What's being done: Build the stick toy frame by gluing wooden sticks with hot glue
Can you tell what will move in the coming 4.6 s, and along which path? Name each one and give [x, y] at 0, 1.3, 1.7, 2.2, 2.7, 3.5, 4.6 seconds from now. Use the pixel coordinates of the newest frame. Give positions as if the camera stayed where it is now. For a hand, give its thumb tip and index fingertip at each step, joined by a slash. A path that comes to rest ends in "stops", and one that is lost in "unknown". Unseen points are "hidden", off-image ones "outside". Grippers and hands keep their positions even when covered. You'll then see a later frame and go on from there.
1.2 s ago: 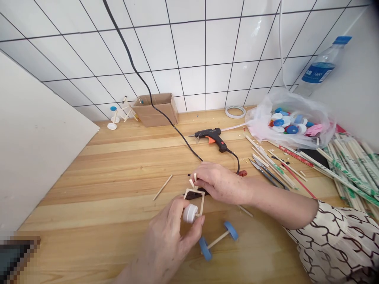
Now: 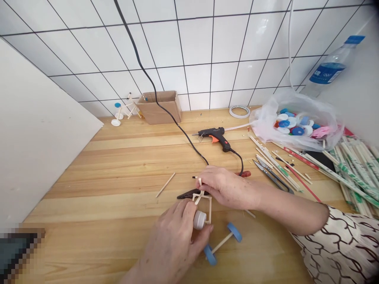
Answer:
left hand: [202, 223]/[200, 218] [204, 220]/[203, 199] stops

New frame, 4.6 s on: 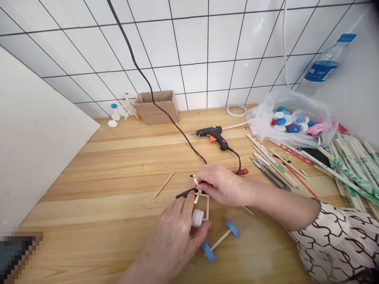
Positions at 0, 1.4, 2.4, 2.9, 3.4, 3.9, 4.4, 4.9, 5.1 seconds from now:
wooden stick frame with white cap wheel: [200, 204] [200, 204] [200, 204] [200, 204] [199, 204] [198, 199] [195, 196] stops
left hand: [202, 219]/[200, 197] [203, 219]/[201, 194] [202, 219]/[200, 199] [202, 219]/[201, 198] [201, 219]/[201, 196] [198, 217]/[199, 194] [189, 213]/[194, 195] stops
right hand: [199, 185]/[202, 192] [199, 185]/[203, 193] [198, 187]/[201, 193] [198, 189]/[200, 194] [198, 188]/[198, 192] [207, 177]/[198, 179] [208, 175]/[201, 174] [196, 185]/[190, 184] [195, 186]/[193, 189]

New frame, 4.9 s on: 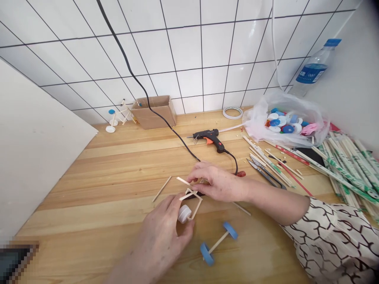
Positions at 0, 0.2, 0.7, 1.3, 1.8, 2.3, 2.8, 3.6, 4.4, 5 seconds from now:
wooden stick frame with white cap wheel: [190, 200] [190, 201] [189, 200] [190, 198] [192, 204] [194, 203] [193, 201] [195, 202] [196, 205] [196, 207]
left hand: [185, 216]/[191, 196] [185, 216]/[191, 197] [194, 218]/[188, 199] [193, 205]/[192, 194] [194, 210]/[192, 198] [197, 210]/[193, 197] [195, 208]/[193, 198] [201, 207]/[191, 197] [194, 204]/[192, 196] [192, 201]/[196, 195]
right hand: [193, 188]/[187, 187] [192, 189]/[190, 192] [194, 187]/[193, 192] [195, 187]/[194, 192] [196, 191]/[194, 198] stops

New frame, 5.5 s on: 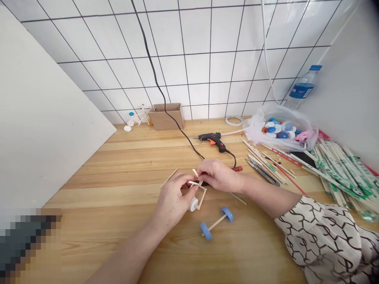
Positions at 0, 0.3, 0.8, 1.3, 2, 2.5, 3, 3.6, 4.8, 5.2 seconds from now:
right hand: [199, 177]/[199, 183] [199, 177]/[200, 183] [199, 177]/[201, 183] [199, 177]/[199, 183] [199, 177]/[200, 183] [199, 177]/[200, 183] [199, 177]/[198, 182] [199, 178]/[196, 181] [197, 179]/[196, 179] [208, 170]/[204, 170]

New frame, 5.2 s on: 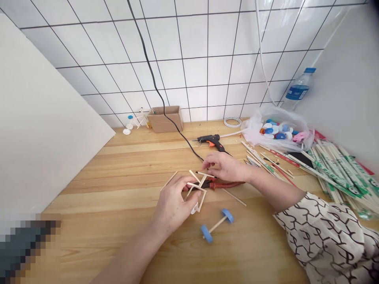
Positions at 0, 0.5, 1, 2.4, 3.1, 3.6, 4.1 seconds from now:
left hand: [195, 191]/[198, 183] [196, 191]/[198, 183] [194, 192]/[197, 186] [195, 193]/[198, 178] [188, 188]/[193, 184] [189, 191]/[193, 189] [189, 191]/[193, 189]
right hand: [208, 172]/[204, 172] [207, 176]/[209, 178] [205, 175]/[207, 178] [201, 173]/[200, 177] [207, 176]/[200, 178] [206, 178]/[199, 180] [210, 163]/[205, 164]

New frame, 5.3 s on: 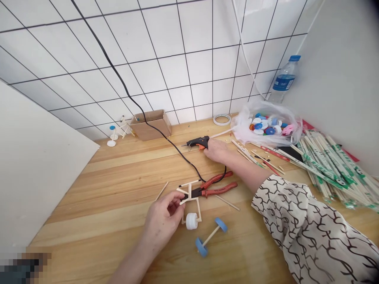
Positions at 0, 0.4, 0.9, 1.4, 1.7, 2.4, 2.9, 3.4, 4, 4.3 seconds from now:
black hot glue gun: [201, 143] [199, 133] [195, 137] [197, 134] [195, 143] [206, 155] [203, 164] [201, 168] stops
left hand: [183, 204]/[186, 200] [183, 203]/[186, 198] [181, 200]/[181, 188] [184, 194]/[188, 190] [185, 193]/[189, 192] stops
right hand: [204, 151]/[207, 147] [206, 143]/[207, 141] [203, 147]/[203, 144] [206, 146]/[206, 143] [205, 158]/[204, 149] [215, 168]/[214, 166] [212, 175]/[212, 176] [210, 177]/[210, 180] [210, 177]/[211, 180] [210, 177]/[213, 181]

